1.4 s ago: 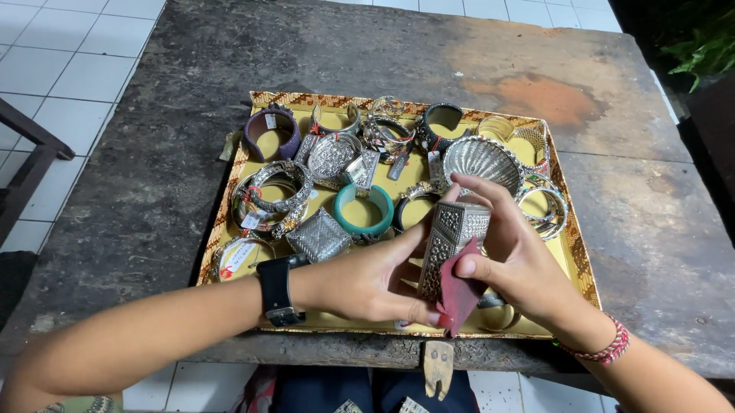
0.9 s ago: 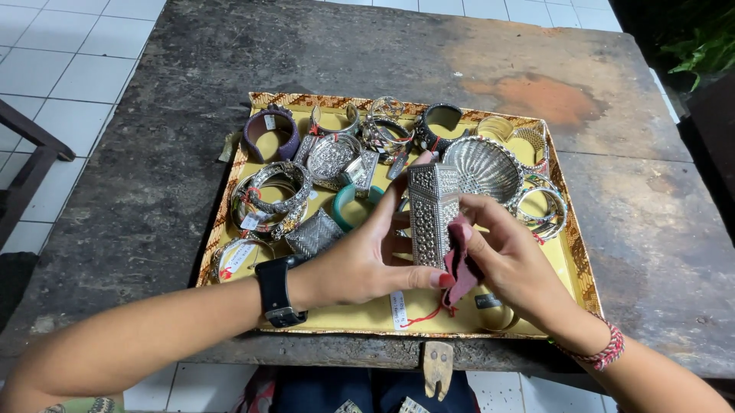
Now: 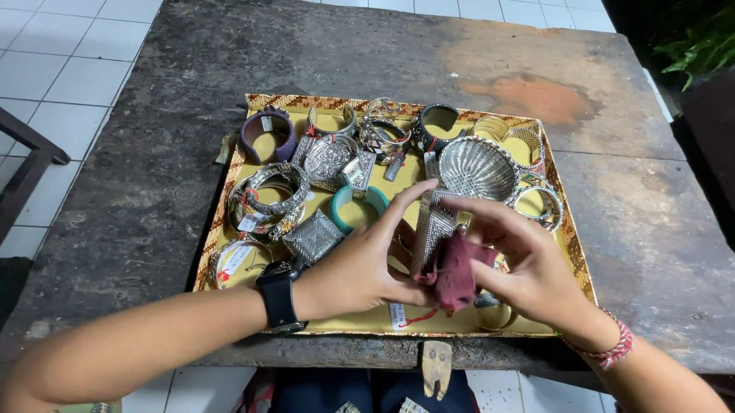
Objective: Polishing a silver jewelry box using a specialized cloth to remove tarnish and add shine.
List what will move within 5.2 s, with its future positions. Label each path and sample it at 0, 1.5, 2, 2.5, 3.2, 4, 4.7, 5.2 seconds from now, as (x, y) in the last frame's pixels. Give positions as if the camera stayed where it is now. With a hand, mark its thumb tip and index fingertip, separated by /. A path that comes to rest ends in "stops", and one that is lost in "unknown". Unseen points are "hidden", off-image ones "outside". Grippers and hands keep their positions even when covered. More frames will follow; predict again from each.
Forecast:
ornate hexagonal silver jewelry box: (435, 237) (440, 239) (436, 277) (437, 282) (436, 282) (437, 277) (438, 278) (439, 257)
maroon polishing cloth: (462, 272) (432, 293) (449, 246) (451, 246) (451, 248) (448, 248) (448, 247) (441, 314)
left hand: (442, 308)/(436, 179) (438, 290)/(431, 183) (428, 326)/(438, 196) (427, 334)/(438, 204) (425, 335)/(438, 206) (437, 335)/(430, 194) (441, 336)/(434, 196) (441, 325)/(426, 194)
right hand: (454, 256)/(446, 203) (434, 294)/(439, 189) (459, 236)/(455, 220) (467, 228)/(469, 239) (465, 234)/(469, 239) (467, 239)/(448, 210) (465, 236)/(450, 212) (448, 310)/(437, 198)

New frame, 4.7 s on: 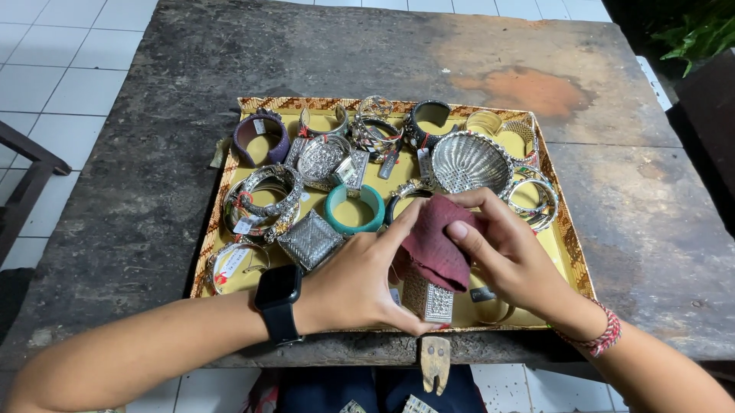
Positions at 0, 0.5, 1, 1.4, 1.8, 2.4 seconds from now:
ornate hexagonal silver jewelry box: (431, 273) (430, 252) (433, 252) (432, 275) (434, 270) (434, 280)
maroon polishing cloth: (440, 242) (434, 308) (433, 303) (438, 247) (435, 253) (438, 246)
left hand: (435, 330)/(424, 192) (435, 320)/(416, 190) (433, 321)/(425, 194) (440, 338)/(423, 200) (438, 337)/(422, 196) (442, 346)/(434, 208)
right hand: (456, 230)/(441, 207) (440, 304)/(427, 193) (439, 301)/(430, 194) (453, 237)/(437, 205) (450, 236)/(436, 204) (457, 233)/(443, 209)

